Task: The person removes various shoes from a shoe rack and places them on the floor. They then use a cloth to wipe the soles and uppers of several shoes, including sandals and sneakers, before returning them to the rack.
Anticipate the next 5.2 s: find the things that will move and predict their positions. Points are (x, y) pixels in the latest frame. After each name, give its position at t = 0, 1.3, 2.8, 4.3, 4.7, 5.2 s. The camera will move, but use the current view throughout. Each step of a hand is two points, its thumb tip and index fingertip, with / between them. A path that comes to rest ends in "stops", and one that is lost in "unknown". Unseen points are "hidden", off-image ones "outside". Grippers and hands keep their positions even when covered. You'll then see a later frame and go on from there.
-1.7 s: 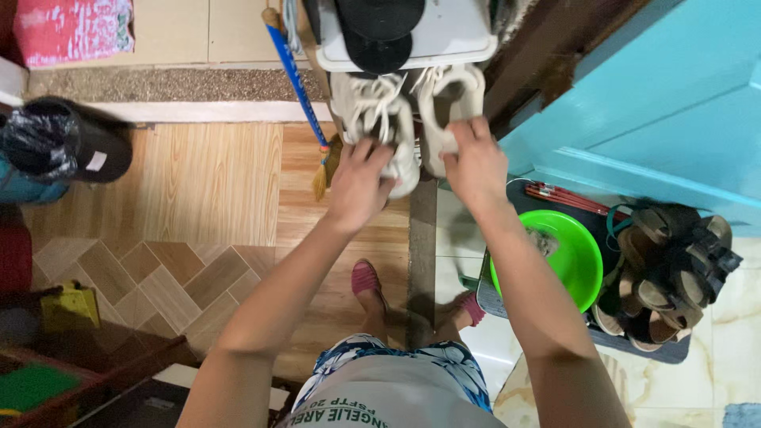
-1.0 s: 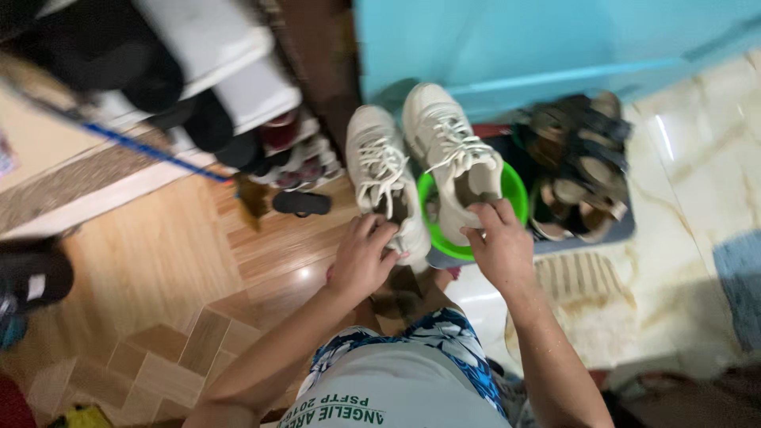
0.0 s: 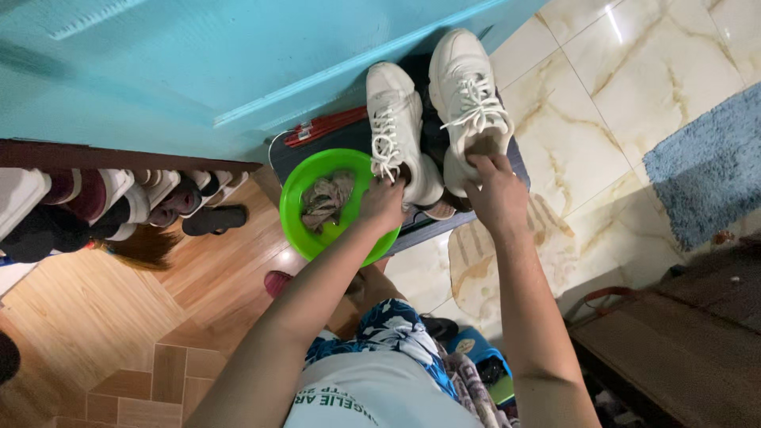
white sneaker with loose laces: (398, 133) (406, 164) (385, 190) stops
white sneaker: (471, 109) (419, 117) (404, 150) stops
maroon slide sandal: (78, 190) (78, 190) (78, 190) (133, 233) (168, 229) (377, 245)
maroon slide sandal: hidden hidden hidden (150, 233) (188, 225) (352, 213)
left hand: (407, 216)/(401, 185) (414, 190)/(402, 175) (80, 333)/(45, 318) (150, 284)/(135, 266) (235, 278)/(212, 251) (373, 305)/(371, 273)
right hand: (467, 185)/(472, 160) (466, 158)/(464, 141) (95, 262)/(103, 237) (190, 235)/(194, 232) (252, 261)/(250, 257) (412, 306)/(401, 290)

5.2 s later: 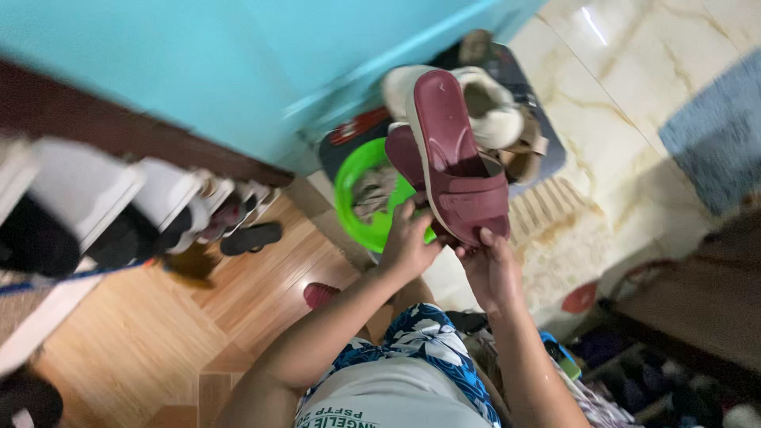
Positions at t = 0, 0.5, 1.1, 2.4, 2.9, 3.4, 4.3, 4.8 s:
maroon slide sandal: (459, 160) (598, 189) (542, 102) (510, 56) (546, 51) stops
maroon slide sandal: (410, 160) (540, 175) (512, 99) (537, 142) stops
left hand: (445, 241)/(442, 207) (542, 232)/(546, 212) (527, 136)/(526, 120) (463, 158)/(466, 136) (297, 232)/(287, 211) (218, 303)/(196, 285) (215, 250)/(202, 233) (221, 258)/(214, 246)
right hand: (486, 232)/(472, 222) (606, 262)/(596, 255) (568, 149)/(558, 149) (547, 88)/(583, 54) (292, 194)/(281, 167) (223, 254)/(218, 233) (238, 240)/(214, 224) (261, 234)/(255, 220)

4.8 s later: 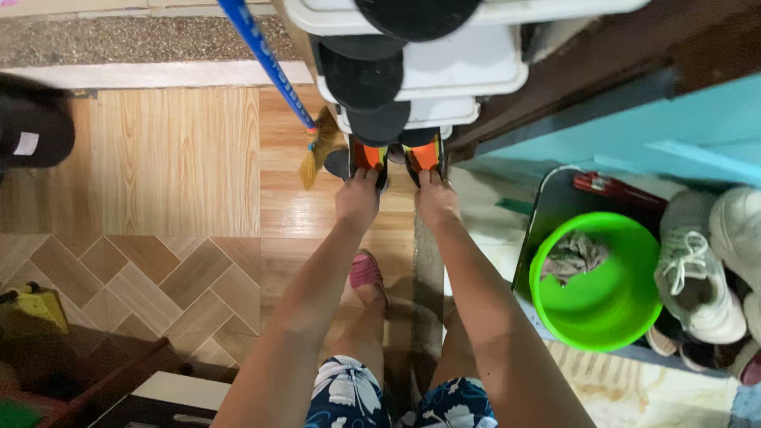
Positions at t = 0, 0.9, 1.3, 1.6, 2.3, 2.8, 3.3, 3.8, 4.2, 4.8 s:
black sneaker with orange insole: (367, 157) (760, 347) outside outside outside outside hidden hidden hidden hidden
black sneaker with orange insole: (424, 155) outside outside outside outside outside hidden hidden hidden hidden
gray hiking shoe with pink laces: (379, 145) (379, 145) (379, 145) (379, 145) (379, 145) (379, 145) (379, 145) (383, 153) (386, 160) (393, 173)
gray hiking shoe with pink laces: (416, 150) (416, 150) (416, 150) (416, 150) (416, 150) (416, 150) (416, 150) (416, 150) (423, 158) (435, 170)
left hand: (376, 187)/(378, 169) (631, 379)/(639, 354) outside outside outside (752, 276)/outside (425, 244)/(427, 210) (383, 195)/(383, 175) (380, 156)/(381, 151) (389, 207)/(393, 193)
right hand: (419, 192)/(425, 174) (727, 420)/outside outside outside outside outside (473, 241)/(468, 217) (414, 198)/(414, 172) (404, 166)/(419, 132) (430, 206)/(431, 197)

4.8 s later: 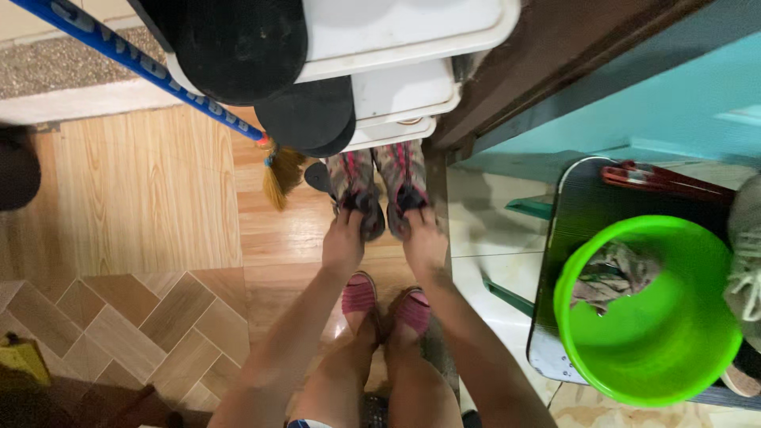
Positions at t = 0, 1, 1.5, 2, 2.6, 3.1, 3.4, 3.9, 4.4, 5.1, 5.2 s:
gray hiking shoe with pink laces: (354, 190) (446, 212) (457, 217) (433, 211) stops
gray hiking shoe with pink laces: (404, 184) (486, 226) (494, 223) (479, 224) (479, 224) (479, 224) (479, 224) hidden hidden hidden hidden
black closed-toe sport sandal: hidden hidden hidden hidden hidden (360, 178) (418, 214) (448, 217) (444, 211) stops
black closed-toe sport sandal: hidden hidden hidden hidden hidden (394, 178) (450, 220) (480, 225) (470, 224) stops
pair of tan-soled cream sandals: hidden (413, 100) (413, 100) (413, 100) (413, 100) (413, 100) (413, 100) (413, 100) (413, 100) (416, 127) (406, 128)
left hand: (358, 232)/(361, 215) (426, 249)/(433, 240) (424, 256)/(438, 237) (335, 200)/(347, 170) (338, 173)/(339, 161) (374, 211)/(373, 191) (430, 250)/(427, 234) (436, 273)/(449, 251) (413, 242)/(424, 214) (384, 170)/(392, 129) (386, 169)/(394, 130)
right hand: (407, 228)/(407, 217) (465, 259)/(471, 249) (444, 254)/(452, 239) (384, 207)/(382, 179) (375, 176)/(365, 151) (393, 210)/(395, 194) (447, 255)/(451, 243) (463, 268)/(470, 249) (428, 209)/(433, 188) (403, 124)/(409, 123) (402, 127)/(407, 125)

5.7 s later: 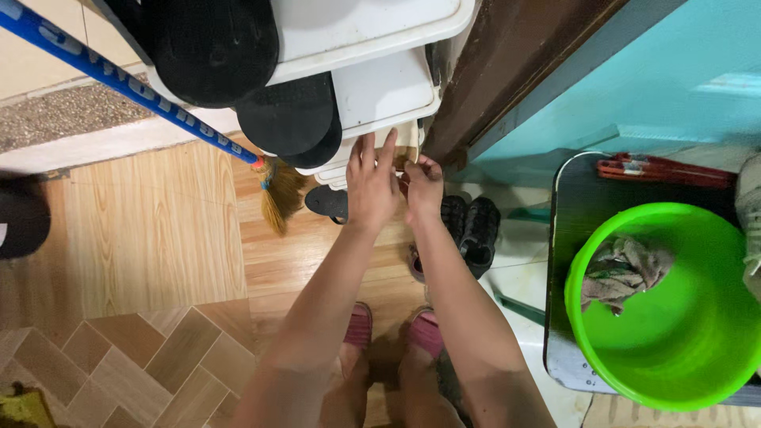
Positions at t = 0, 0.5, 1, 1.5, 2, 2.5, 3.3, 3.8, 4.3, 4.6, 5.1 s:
pair of tan-soled cream sandals: (404, 149) (403, 143) (403, 145) (400, 152) (437, 187) (488, 240) (512, 244) (512, 244) (512, 244) hidden hidden
left hand: (387, 174)/(391, 133) (406, 135)/(386, 118) (404, 128)/(377, 105) (412, 139)/(361, 117) (450, 250)/(414, 219) (484, 288)/(468, 251) (489, 312)/(502, 278) (538, 416)/(554, 363) outside/(678, 406) (634, 408)/(669, 356) (620, 345)/(628, 302)
right hand: (409, 162)/(416, 157) (407, 155)/(404, 157) (408, 171)/(407, 169) (411, 199)/(410, 195) (447, 255)/(443, 251) (479, 289)/(473, 285) (497, 313)/(494, 305) (642, 384)/(637, 365) (694, 411)/(705, 370) (636, 337)/(656, 311) (580, 298)/(607, 248)

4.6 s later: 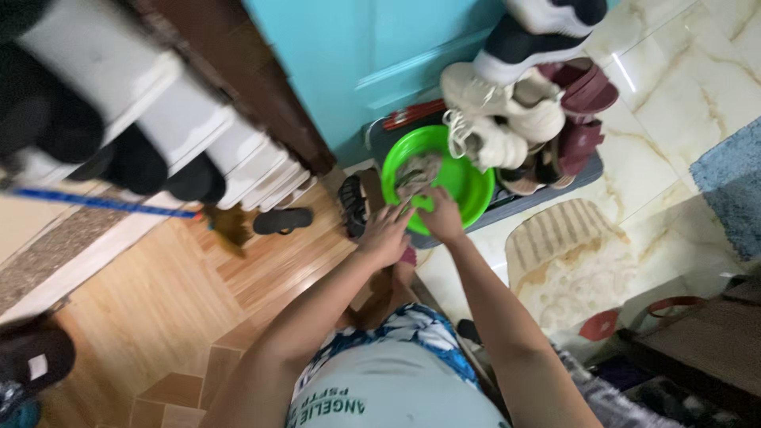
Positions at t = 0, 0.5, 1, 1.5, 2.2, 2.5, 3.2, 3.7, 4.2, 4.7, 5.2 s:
gray cleaning cloth: (417, 174) (421, 169) (417, 172) (429, 185) (435, 188) (433, 175) (418, 176) (407, 172) (250, 173) (228, 168) (191, 177)
left hand: (406, 239)/(411, 207) (407, 215)/(406, 192) (417, 176)/(395, 163) (444, 166)/(429, 180) (453, 181)/(443, 180) (447, 157)/(437, 171) (413, 164)/(413, 161) (408, 167)/(390, 146) (286, 217)/(247, 181) outside outside
right hand: (418, 208)/(421, 190) (403, 202)/(409, 168) (412, 184)/(429, 162) (441, 174)/(428, 172) (418, 199)/(419, 203) (416, 197)/(419, 196) (411, 199)/(427, 185) (409, 189)/(414, 171) (273, 135)/(237, 153) (229, 140)/(212, 138) (180, 148)/(163, 144)

